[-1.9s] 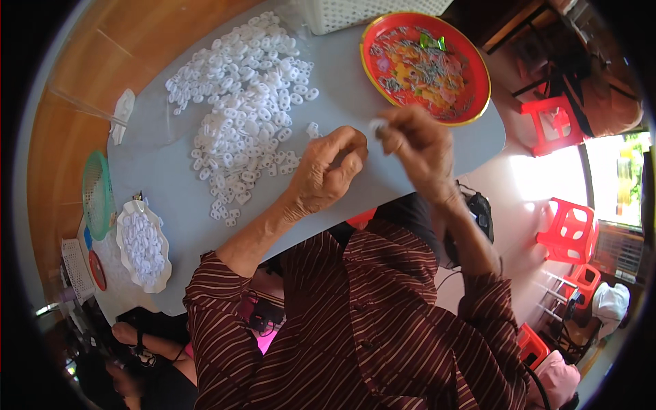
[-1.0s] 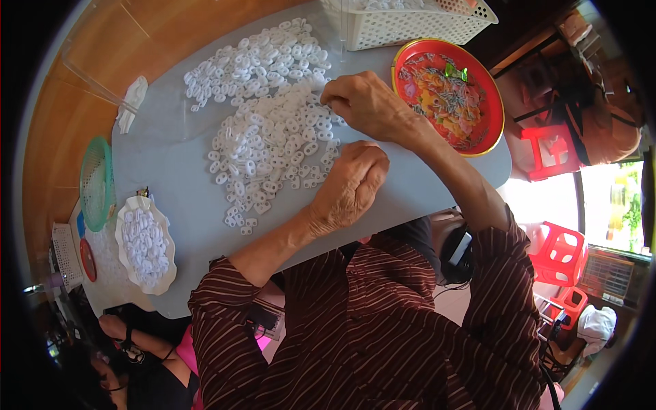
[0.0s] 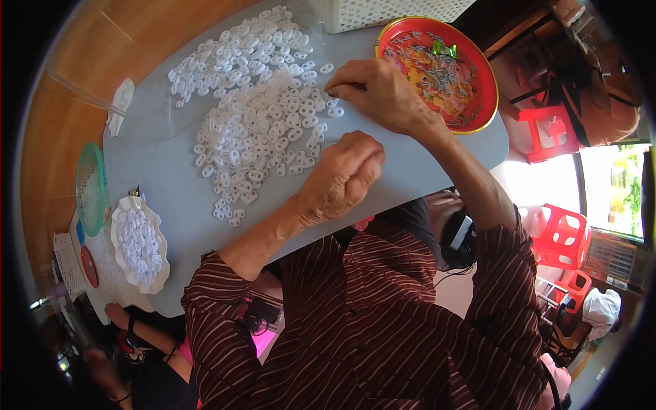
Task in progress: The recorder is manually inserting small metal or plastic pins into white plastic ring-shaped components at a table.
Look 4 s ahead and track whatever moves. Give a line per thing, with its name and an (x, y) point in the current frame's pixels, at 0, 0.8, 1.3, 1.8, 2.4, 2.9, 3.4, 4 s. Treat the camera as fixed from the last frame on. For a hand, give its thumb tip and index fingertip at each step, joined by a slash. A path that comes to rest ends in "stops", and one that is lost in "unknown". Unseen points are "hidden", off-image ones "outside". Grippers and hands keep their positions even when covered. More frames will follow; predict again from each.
white plastic two-hole base piece: (332, 101) (359, 125) (356, 137) (363, 150) (363, 149) (364, 150) (367, 152) (371, 160)
left hand: (379, 162)/(377, 160) (355, 130)/(352, 127) (350, 134)/(355, 137) (356, 147)/(361, 152) (357, 148)/(361, 151) (359, 146)/(361, 151) (361, 149)/(361, 153) (366, 156)/(365, 159)
right hand: (338, 90)/(332, 89) (377, 123)/(372, 115) (385, 121)/(382, 115) (417, 78)/(417, 76) (434, 70)/(432, 66) (389, 147)/(386, 144) (381, 144)/(378, 130) (383, 155)/(382, 134)

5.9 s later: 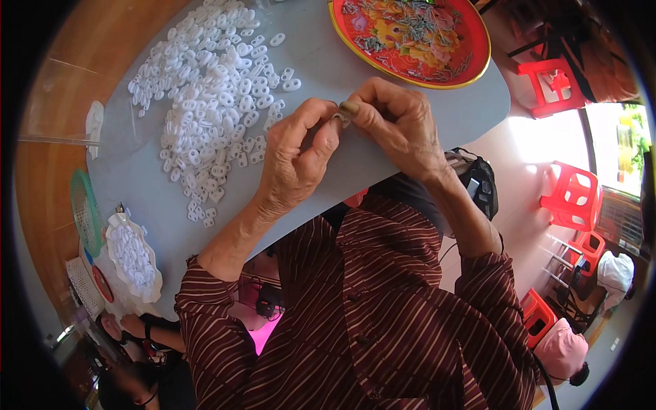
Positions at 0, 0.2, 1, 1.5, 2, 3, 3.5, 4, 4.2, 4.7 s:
white plastic two-hole base piece: (341, 119) (342, 120) (341, 119) (339, 119) (349, 112) (353, 118) (351, 119) (354, 115) (348, 116) (347, 116)
white plastic oval cover piece: hidden hidden hidden hidden hidden (338, 105) (342, 106) (353, 104) (345, 104) (345, 110)
left hand: (336, 122)/(335, 117) (337, 124)/(335, 122) (337, 124)/(334, 123) (333, 125)/(333, 119) (289, 96)/(295, 80) (330, 96)/(327, 103) (339, 99)/(323, 104) (347, 103)/(334, 117) (335, 99)/(324, 110) (334, 105)/(322, 111)
right hand: (345, 109)/(355, 113) (349, 111)/(352, 113) (346, 110)/(351, 113) (346, 119)/(350, 112) (351, 117)/(351, 115) (354, 124)/(351, 95) (353, 120)/(348, 93) (357, 117)/(354, 94) (349, 126)/(349, 94) (351, 126)/(347, 98)

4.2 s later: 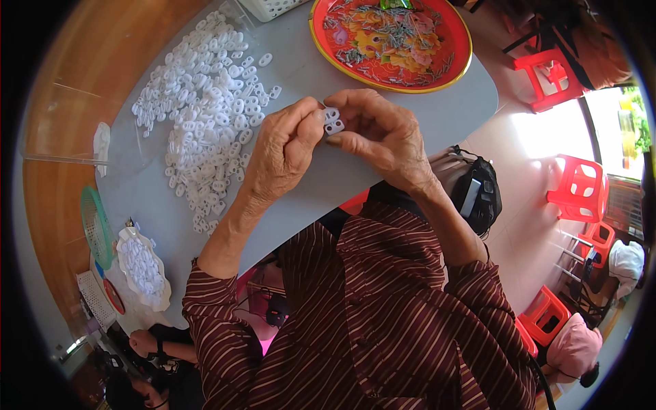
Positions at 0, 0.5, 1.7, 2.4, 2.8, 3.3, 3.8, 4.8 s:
white plastic two-hole base piece: (334, 127) (332, 127) (339, 143) (338, 137) (341, 127) hidden hidden hidden
white plastic oval cover piece: (330, 116) (330, 122) (338, 139) (339, 131) (340, 123) hidden hidden hidden
left hand: (320, 112)/(311, 123) (319, 118)/(309, 125) (324, 133)/(325, 134) (325, 127)/(324, 132) (335, 132)/(327, 138) (345, 129)/(344, 139) (346, 134)/(347, 136) (319, 117)/(326, 116)
right hand: (335, 136)/(334, 106) (337, 136)/(332, 110) (335, 156)/(344, 133) (340, 142)/(339, 122) (347, 131)/(342, 120) outside (290, 87)/(285, 84) (347, 111)/(343, 105)

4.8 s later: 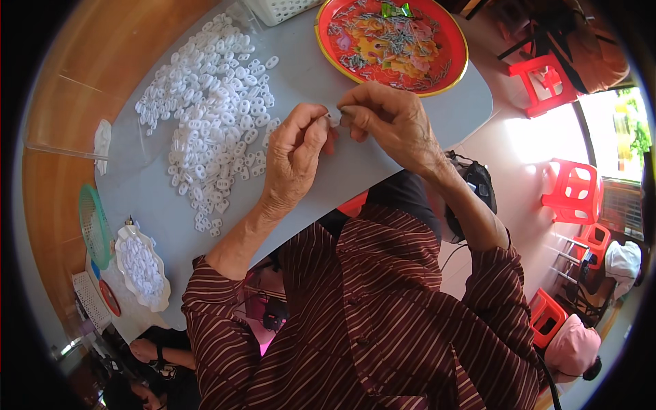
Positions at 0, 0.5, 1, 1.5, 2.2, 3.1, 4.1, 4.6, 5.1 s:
white plastic two-hole base piece: (333, 117) (333, 130) (335, 130) (334, 131) (332, 126) (331, 128) (333, 127) (336, 127) (330, 122)
left hand: (323, 120)/(329, 119) (334, 130)/(335, 131) (335, 133)/(335, 135) (335, 134)/(334, 134) (329, 128)/(332, 132) (330, 129)/(333, 133) (333, 129)/(337, 134) (336, 129)/(341, 134) (330, 123)/(335, 129)
right hand: (349, 115)/(345, 109) (358, 96)/(358, 94) (366, 49)/(371, 45) (369, 52)/(363, 50) (378, 50)/(383, 47) (369, 50)/(369, 48) (361, 31)/(358, 30) (362, 38)/(367, 37) (367, 107)/(361, 97)

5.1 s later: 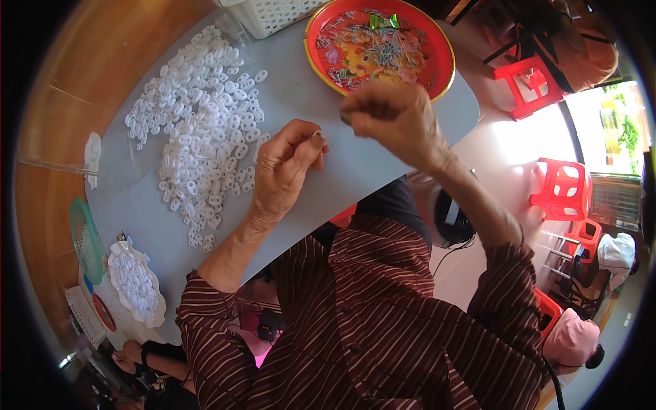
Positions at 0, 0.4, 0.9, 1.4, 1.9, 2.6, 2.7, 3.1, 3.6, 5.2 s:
white plastic two-hole base piece: (318, 135) (324, 143) (326, 144) (327, 144) (331, 145) (331, 142) (332, 143) (330, 142) (343, 138) (340, 139)
small metal pin: hidden (331, 136) (331, 139) (333, 139) (332, 142) (330, 137) (332, 138) (329, 138) hidden (345, 134)
left hand: (317, 137)/(322, 143) (320, 142)/(321, 147) (322, 142)/(323, 147) (324, 143)/(323, 146) (326, 145)/(326, 149) (327, 146)/(327, 145) (328, 146)/(327, 145) (324, 144)/(325, 145) (303, 134)/(304, 134) (311, 127)/(316, 119)
right hand: (354, 120)/(347, 110) (343, 139)/(336, 117) (341, 138)/(335, 115) (341, 139)/(339, 117) (341, 143)/(338, 122) (337, 137)/(338, 138) (341, 135)/(340, 138) (338, 139)/(337, 137) (344, 137)/(347, 133) (346, 141)/(340, 134)

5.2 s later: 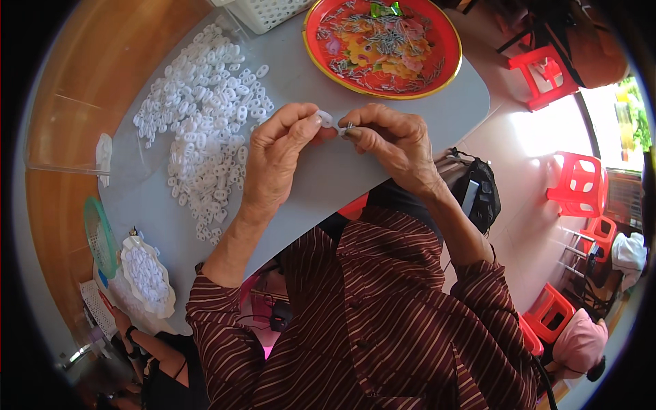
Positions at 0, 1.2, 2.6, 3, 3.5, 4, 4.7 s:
white plastic oval cover piece: (324, 118) (333, 122) (340, 125) (339, 125) (338, 127) (341, 136) (343, 133)
left hand: (314, 120)/(320, 112) (326, 116)/(326, 113) (333, 121)/(329, 129) (332, 121)/(331, 128) (327, 122)/(324, 130) (328, 129)/(325, 138) (330, 129)/(325, 143)
right hand: (350, 134)/(344, 127) (350, 138)/(346, 111) (352, 138)/(350, 110) (352, 135)/(351, 108) (337, 149)/(339, 116) (340, 151)/(346, 130) (343, 146)/(343, 125)

